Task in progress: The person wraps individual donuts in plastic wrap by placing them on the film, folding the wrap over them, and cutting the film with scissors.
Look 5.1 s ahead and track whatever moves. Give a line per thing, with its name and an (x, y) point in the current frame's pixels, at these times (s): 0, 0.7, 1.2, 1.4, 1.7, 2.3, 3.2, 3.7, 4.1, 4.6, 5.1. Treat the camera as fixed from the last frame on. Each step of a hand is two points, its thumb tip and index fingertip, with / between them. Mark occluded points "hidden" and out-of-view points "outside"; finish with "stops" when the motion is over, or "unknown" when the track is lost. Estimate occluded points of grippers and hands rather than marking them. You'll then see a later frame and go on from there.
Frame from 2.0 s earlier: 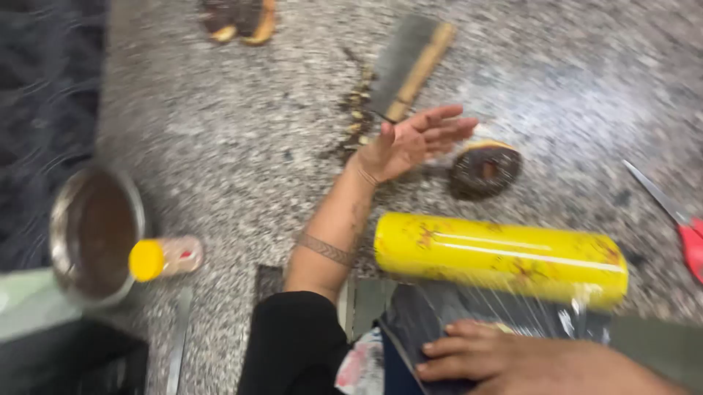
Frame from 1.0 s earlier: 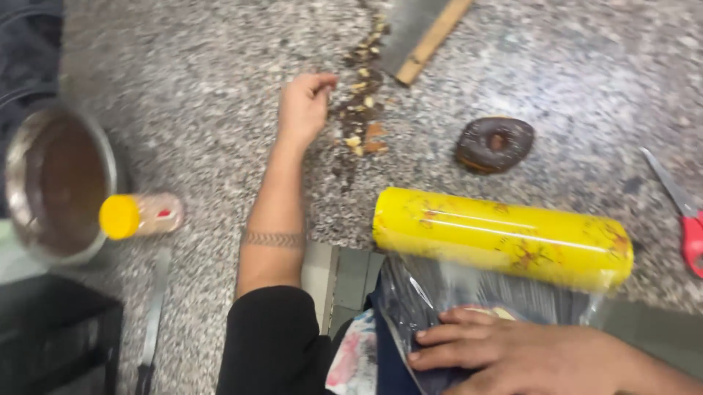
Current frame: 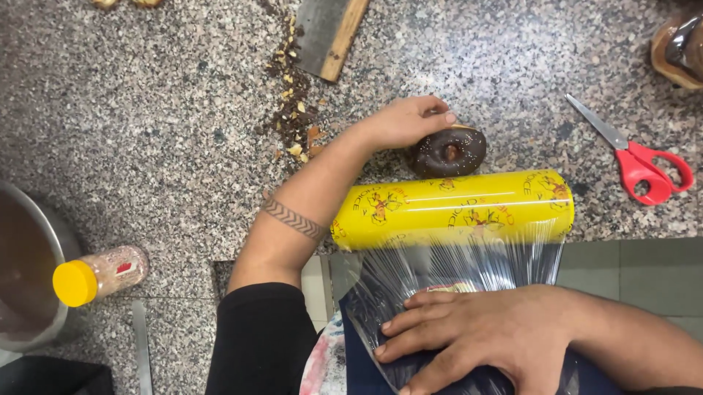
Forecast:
chocolate-glazed donut with sprinkles: (449, 151) (451, 149) (432, 108) (433, 141) (461, 271) (461, 276) (464, 283) (465, 277) (461, 254) (444, 229) (467, 267)
left hand: (453, 119)/(447, 110) (464, 143)/(452, 131) (407, 73)/(427, 88) (416, 106)/(435, 115) (445, 288)/(459, 238) (408, 345)/(446, 260) (415, 234)/(406, 227) (423, 289)/(434, 230) (429, 266)/(455, 222) (422, 245)/(436, 199) (438, 283)/(471, 248)
right hand: outside/(426, 387) outside/(428, 390) outside/(434, 383) outside/(424, 385) outside (516, 357)/(509, 347) (450, 254)/(441, 230) (456, 233)/(446, 227) (450, 217)/(426, 183) (543, 242)/(542, 172) (525, 181)/(534, 166)

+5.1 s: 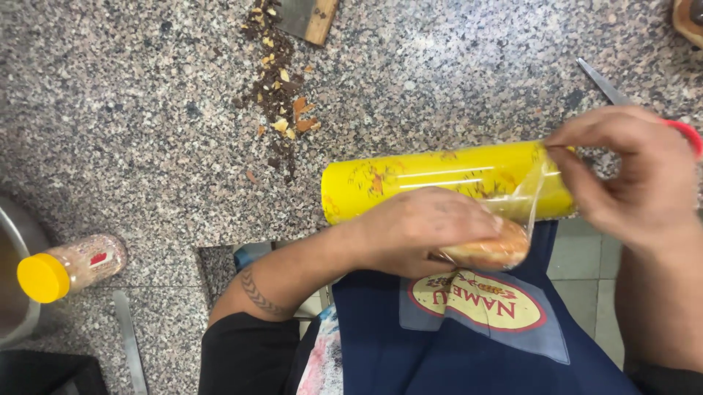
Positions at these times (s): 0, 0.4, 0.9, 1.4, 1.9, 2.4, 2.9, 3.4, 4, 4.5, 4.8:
chocolate-glazed donut with sprinkles: (480, 241) (480, 241) (475, 212) (503, 175) (506, 178) (458, 210) (455, 204) (476, 143) (551, 149) (520, 176) (492, 197)
yellow roll of plastic wrap: (453, 182) (453, 182) (453, 182) (447, 174) (420, 182) stops
left hand: (456, 263)/(498, 228) (457, 261)/(498, 233) (454, 236)/(460, 182) (402, 210)/(381, 174) (375, 198)/(374, 191) (467, 117)/(463, 112) (467, 151)/(467, 124) (434, 172)/(427, 141) (448, 231)/(437, 211) (453, 215)/(439, 118) (457, 180)/(504, 171)
right hand: (557, 151)/(574, 134) (460, 197)/(449, 147) (483, 241)/(458, 172) (499, 204)/(499, 148) (509, 207)/(513, 154) (470, 237)/(448, 203) (466, 227)/(445, 201) (492, 147)/(478, 107) (642, 117)/(560, 103) (580, 101)/(478, 98) (532, 94)/(476, 117)

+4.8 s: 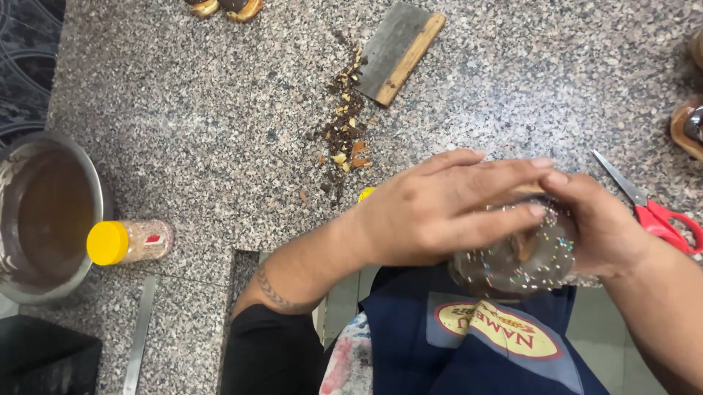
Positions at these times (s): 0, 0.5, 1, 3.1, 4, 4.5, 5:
chocolate-glazed donut with sprinkles: (514, 244) (482, 157) (475, 135) (495, 136) (492, 131) (494, 124) (459, 121)
red-handled scissors: (644, 208) (644, 208) (644, 208) (630, 211) hidden hidden (630, 181)
left hand: (490, 217)/(533, 207) (474, 180)/(455, 123) (461, 148)/(471, 123) (498, 170)/(486, 125) (495, 164)/(493, 126) (496, 155)/(492, 125) (464, 143)/(455, 103)
right hand: (554, 173)/(505, 184) (475, 230)/(520, 170) (487, 225)/(490, 199) (696, 261)/(679, 181) unknown

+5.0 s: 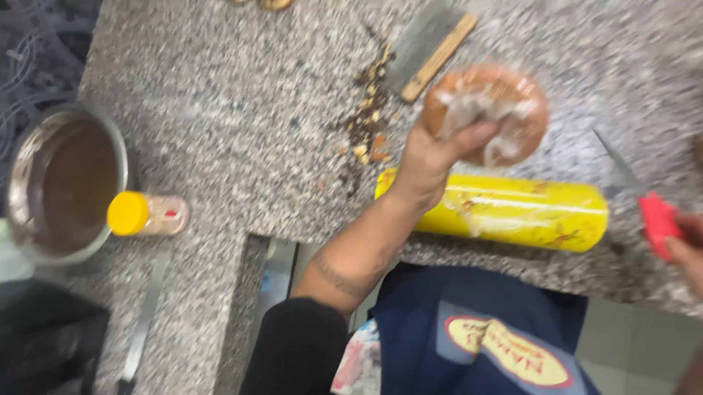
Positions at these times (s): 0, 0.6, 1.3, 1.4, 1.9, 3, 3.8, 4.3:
chocolate-glazed donut with sprinkles: (485, 114) (626, 279) (694, 296) (697, 300) outside hidden hidden hidden
yellow roll of plastic wrap: (491, 208) (491, 208) (491, 208) (491, 208) (491, 208) (491, 184) (485, 199) (485, 198)
left hand: (489, 136)/(483, 97) (644, 302)/(673, 238) outside outside (575, 251)/(579, 232) (424, 197)/(416, 149) (376, 198)/(372, 171) (378, 189)/(374, 165)
right hand: (656, 239)/(669, 226) (659, 277)/(625, 234) outside/(673, 243) outside/(671, 251) outside (554, 232)/(580, 196) (612, 217)/(581, 183) (592, 214)/(578, 185)

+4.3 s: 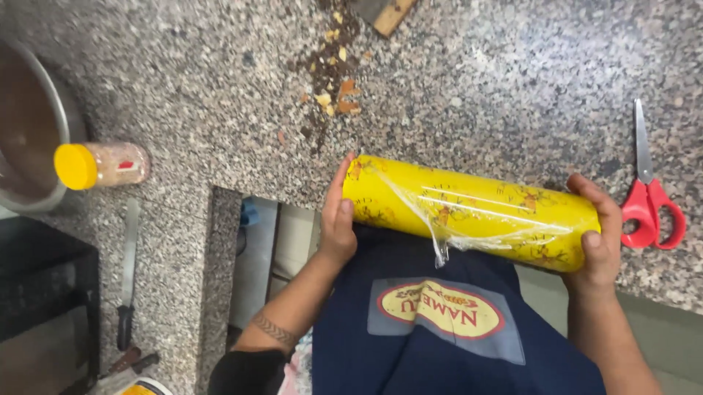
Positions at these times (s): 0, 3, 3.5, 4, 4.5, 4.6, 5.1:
yellow roll of plastic wrap: (470, 213) hidden hidden outside (509, 170) (498, 177) (506, 186)
left hand: (347, 201)/(347, 160) (500, 117)/(503, 61) (447, 162)/(446, 109) (391, 165)/(371, 125) (366, 309)/(368, 288) (349, 313)/(336, 297) (351, 224)/(332, 192)

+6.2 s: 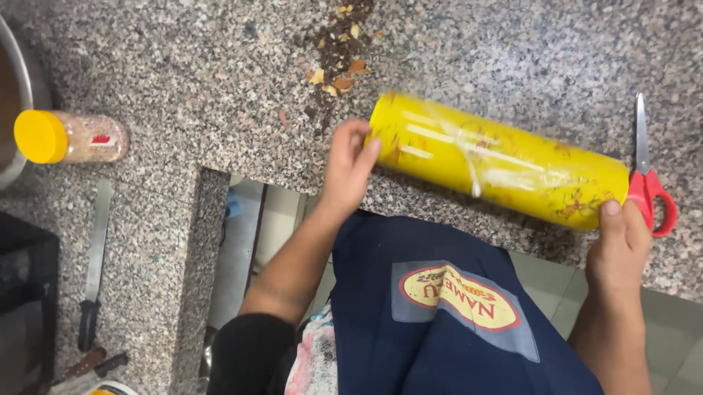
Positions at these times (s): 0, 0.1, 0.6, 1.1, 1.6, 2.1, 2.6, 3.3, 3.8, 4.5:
yellow roll of plastic wrap: (498, 161) (493, 178) (495, 182) (495, 201) stops
left hand: (374, 145)/(369, 131) (365, 175)/(362, 161) (364, 186)/(362, 177) (456, 210)/(461, 186) (469, 199)/(469, 181) (486, 185)/(485, 171) (434, 142)/(432, 141) (399, 121)/(397, 125) (380, 112)/(376, 117) (391, 133)/(385, 132)
right hand: (613, 204)/(597, 199) (612, 211)/(598, 216) (483, 212)/(488, 193) (487, 211)/(483, 204) (488, 194)/(486, 186) (483, 194)/(486, 188) (500, 187)/(499, 180) (518, 182)/(517, 183) (521, 219)/(522, 205) (545, 203)/(542, 188)

